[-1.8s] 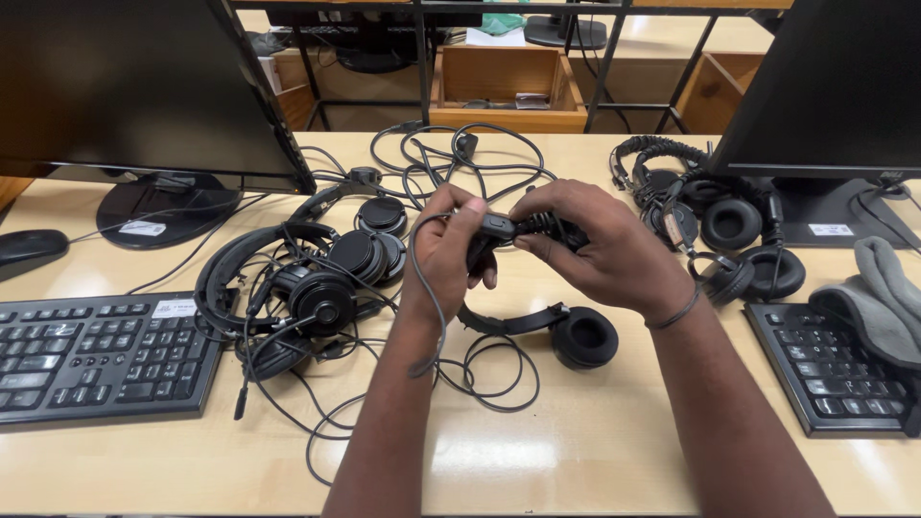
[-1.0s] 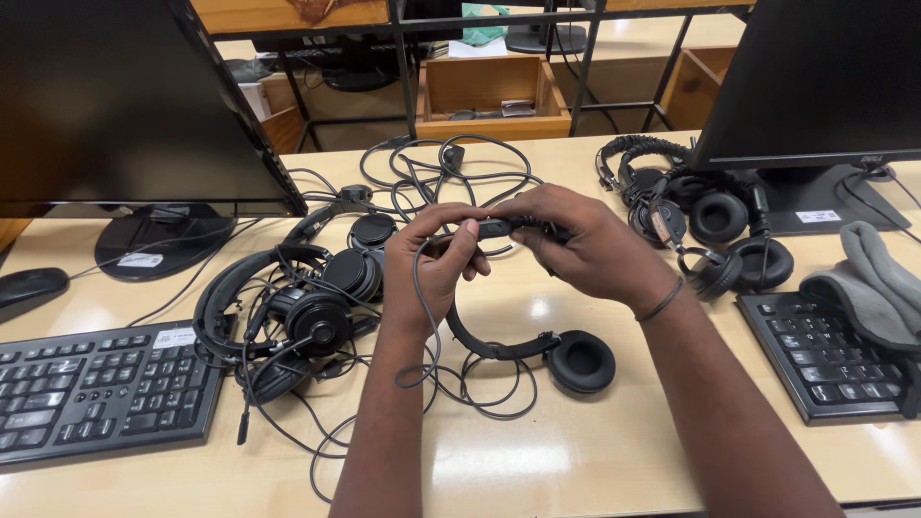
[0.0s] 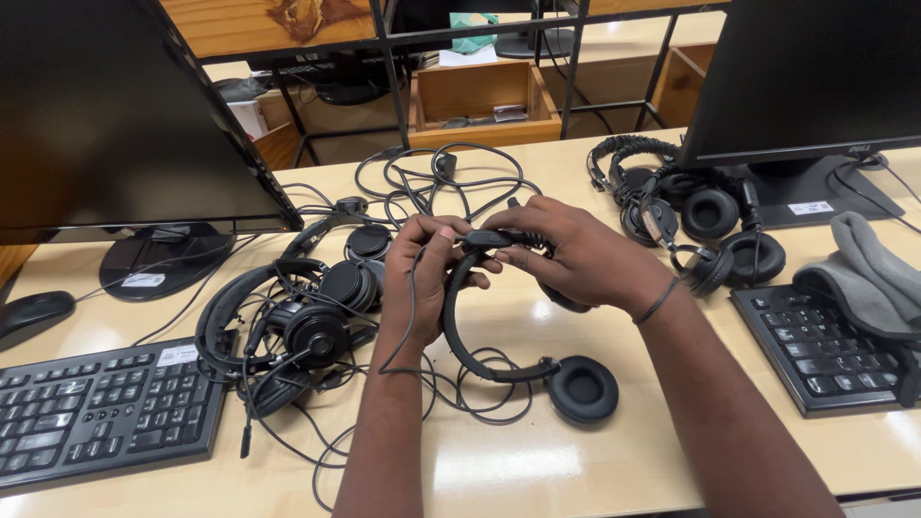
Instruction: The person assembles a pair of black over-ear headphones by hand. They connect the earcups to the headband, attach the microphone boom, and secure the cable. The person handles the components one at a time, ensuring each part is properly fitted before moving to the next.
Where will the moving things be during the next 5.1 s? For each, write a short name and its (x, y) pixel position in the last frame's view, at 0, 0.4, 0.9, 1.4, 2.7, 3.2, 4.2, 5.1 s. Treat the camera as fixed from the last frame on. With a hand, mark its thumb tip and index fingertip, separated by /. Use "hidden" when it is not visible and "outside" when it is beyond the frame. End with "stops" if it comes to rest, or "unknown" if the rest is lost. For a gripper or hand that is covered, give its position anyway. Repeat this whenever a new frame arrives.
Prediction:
black headset with cable and loose earcup: (459, 270) (463, 275) (458, 279) (453, 279) (430, 211) (436, 229) (448, 248) (428, 238)
left hand: (446, 225)/(458, 233) (454, 233)/(457, 243) (462, 244)/(461, 249) (458, 249)/(459, 245) (488, 237)/(480, 199) (419, 235)/(456, 215) (455, 224)/(468, 248) (426, 214)/(437, 246)
right hand: (503, 258)/(489, 228) (503, 262)/(482, 230) (509, 267)/(487, 234) (520, 258)/(497, 222) (510, 217)/(499, 181) (513, 226)/(498, 191) (486, 259)/(474, 224) (508, 236)/(499, 232)

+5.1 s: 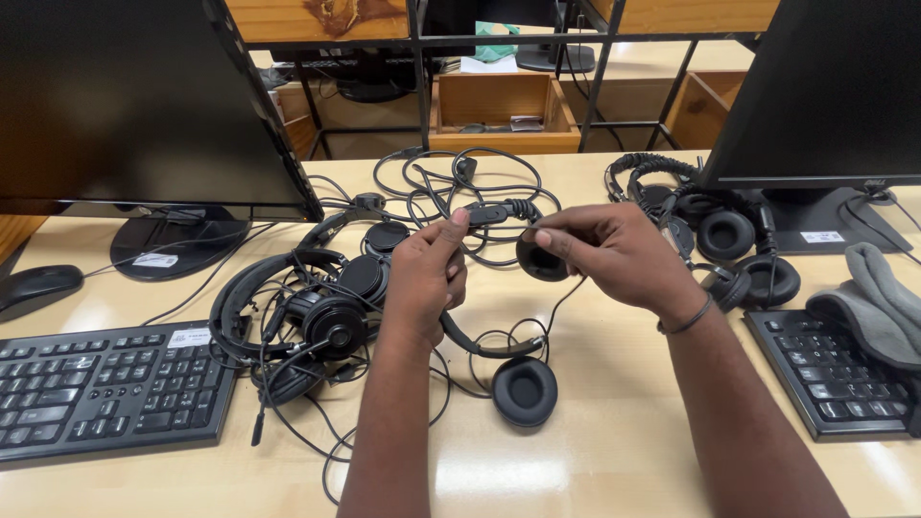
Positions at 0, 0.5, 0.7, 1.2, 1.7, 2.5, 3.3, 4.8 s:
black headset with cable and loose earcup: (460, 236) (457, 235) (457, 236) (477, 237) (490, 253) (487, 224) (519, 238) (509, 246)
left hand: (461, 212)/(468, 244) (455, 210)/(469, 235) (459, 211)/(472, 233) (467, 212)/(478, 226) (474, 228)/(492, 209) (477, 216)/(480, 185) (506, 228)/(521, 213) (435, 235)/(413, 191)
right hand: (542, 239)/(531, 235) (549, 249)/(546, 235) (556, 240)/(556, 225) (508, 280)/(484, 270) (512, 272)/(486, 242) (487, 298)/(459, 267) (534, 251)/(536, 191) (537, 239)/(535, 214)

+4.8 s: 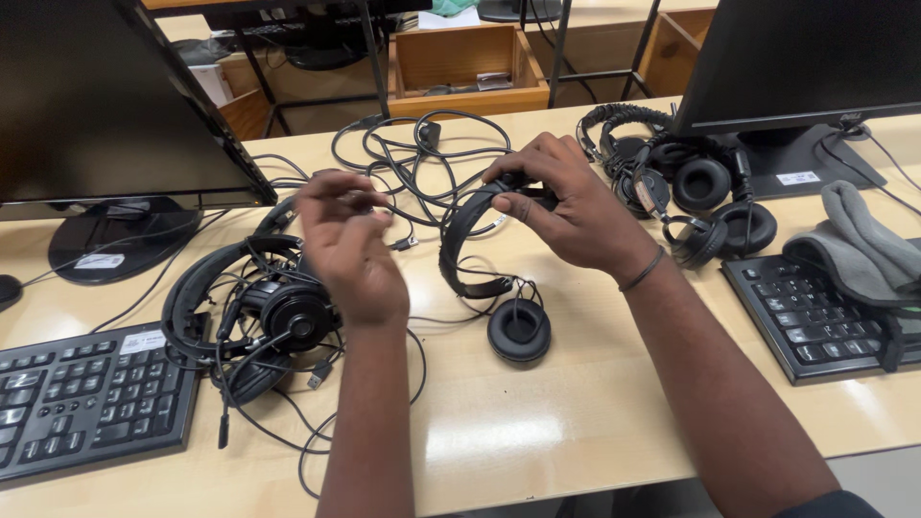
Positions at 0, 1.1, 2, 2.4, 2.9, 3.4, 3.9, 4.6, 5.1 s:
black headset with cable and loose earcup: (463, 219) (443, 233) (446, 231) (455, 220) (452, 231) (460, 187) (498, 121) (527, 89) (542, 86)
left hand: (379, 214)/(348, 167) (442, 222)/(410, 152) (434, 202)/(372, 113) (490, 211)/(469, 174) (449, 218)/(445, 211) (450, 227)/(447, 214) (471, 248)/(483, 235) (444, 273)/(439, 256) (380, 216)/(372, 231)
right hand: (491, 208)/(488, 182) (470, 224)/(468, 192) (473, 226)/(471, 191) (482, 217)/(477, 183) (472, 228)/(468, 195) (482, 195)/(484, 162) (535, 135)/(551, 103) (577, 118)/(605, 94) (580, 111)/(608, 88)

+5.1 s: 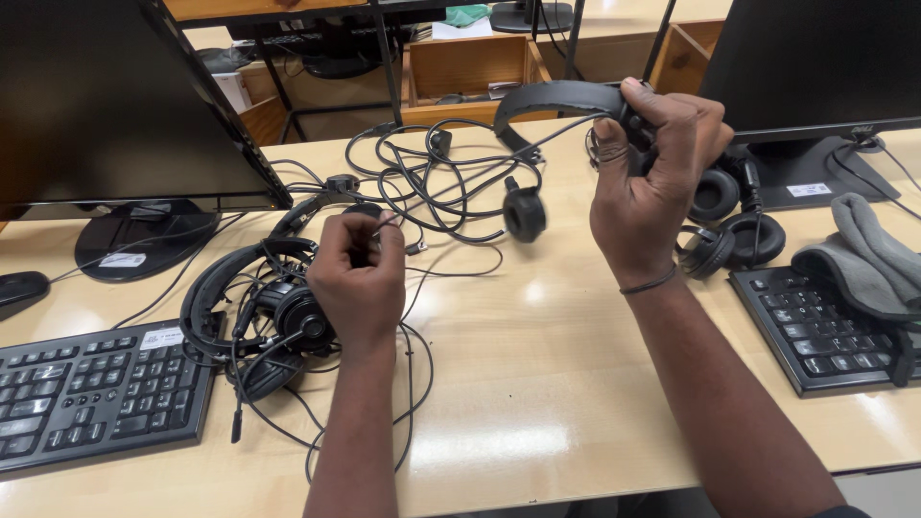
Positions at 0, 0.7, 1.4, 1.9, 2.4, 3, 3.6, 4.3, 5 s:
black headset with cable and loose earcup: (554, 96) (502, 174) (457, 239) (452, 262) (463, 275) (462, 275) (469, 261) (429, 242) (417, 242)
left hand: (392, 220)/(384, 235) (428, 240)/(394, 211) (456, 236)/(449, 224) (453, 236)/(452, 225) (465, 242)/(458, 224) (466, 242)/(467, 235) (472, 244)/(473, 231) (433, 227)/(449, 231) (423, 221)/(438, 223)
right hand: (591, 121)/(619, 100) (528, 175)/(536, 150) (465, 247)/(460, 217) (474, 262)/(467, 226) (487, 273)/(477, 237) (487, 269)/(479, 235) (491, 257)/(487, 221) (544, 219)/(569, 229) (520, 309)/(525, 311)

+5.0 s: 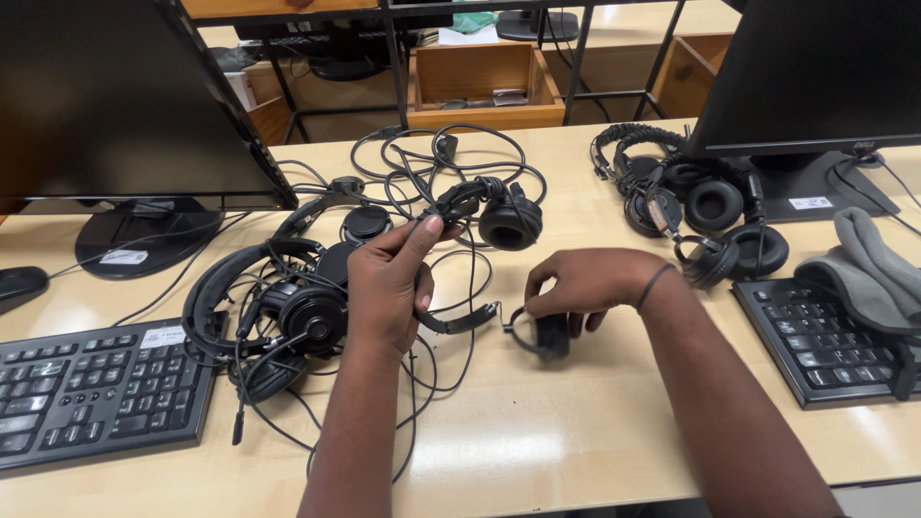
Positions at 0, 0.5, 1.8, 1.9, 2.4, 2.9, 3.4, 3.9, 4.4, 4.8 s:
black headset with cable and loose earcup: (424, 242) (403, 253) (314, 247) (321, 246) (350, 245) (364, 250) (420, 234) (431, 237) (426, 248) (444, 243)
left hand: (432, 221)/(447, 224) (402, 223)/(422, 232) (284, 212)/(316, 200) (294, 212)/(324, 202) (336, 215)/(371, 205) (353, 213)/(386, 212) (426, 228)/(439, 226) (428, 238)/(431, 210) (460, 246)/(441, 222) (455, 245)/(448, 224)
right hand: (525, 311)/(529, 313) (491, 305)/(496, 297) (539, 328)/(534, 332) (547, 327)/(543, 330) (494, 275)/(492, 263) (513, 264)/(495, 273) (473, 233)/(457, 231) (491, 243)/(470, 237) (488, 259)/(455, 244) (479, 280)/(444, 248)

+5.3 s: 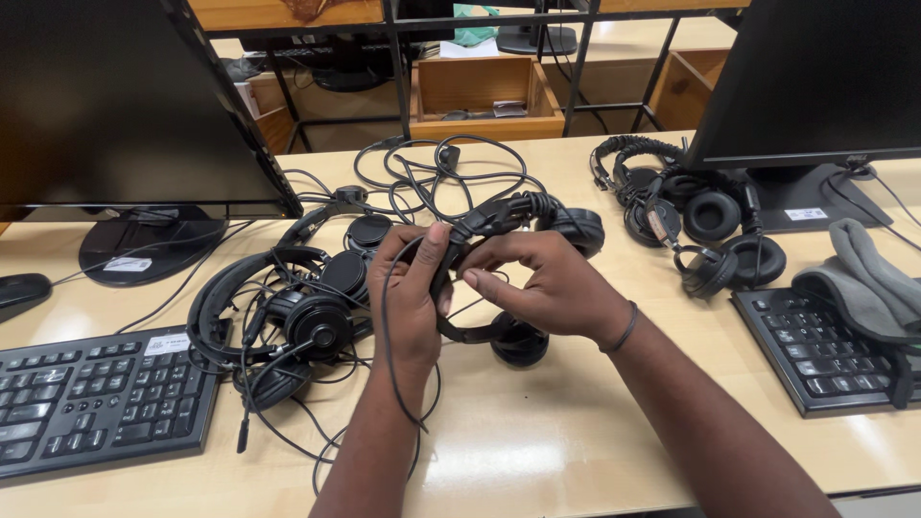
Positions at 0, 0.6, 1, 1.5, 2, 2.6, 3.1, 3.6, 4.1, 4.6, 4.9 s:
black headset with cable and loose earcup: (446, 262) (467, 267) (525, 256) (547, 242) (515, 257) (473, 270) (447, 264) (432, 251) (439, 258) (435, 257) (435, 245)
left hand: (436, 230)/(444, 245) (434, 231)/(447, 225) (476, 247)/(474, 228) (441, 280)/(494, 220) (500, 274)/(479, 214) (488, 265)/(461, 235) (457, 261)/(449, 236) (441, 254)/(434, 217) (463, 251)/(455, 221) (465, 241)/(454, 222) (422, 233)/(437, 219)
right hand: (473, 284)/(463, 270) (477, 259)/(461, 232) (488, 230)/(463, 241) (507, 211)/(486, 212) (488, 255)/(478, 246) (479, 269)/(467, 259) (476, 280)/(466, 251) (483, 257)/(481, 246) (496, 259)/(484, 245) (486, 308)/(455, 274) (481, 255)/(466, 234)

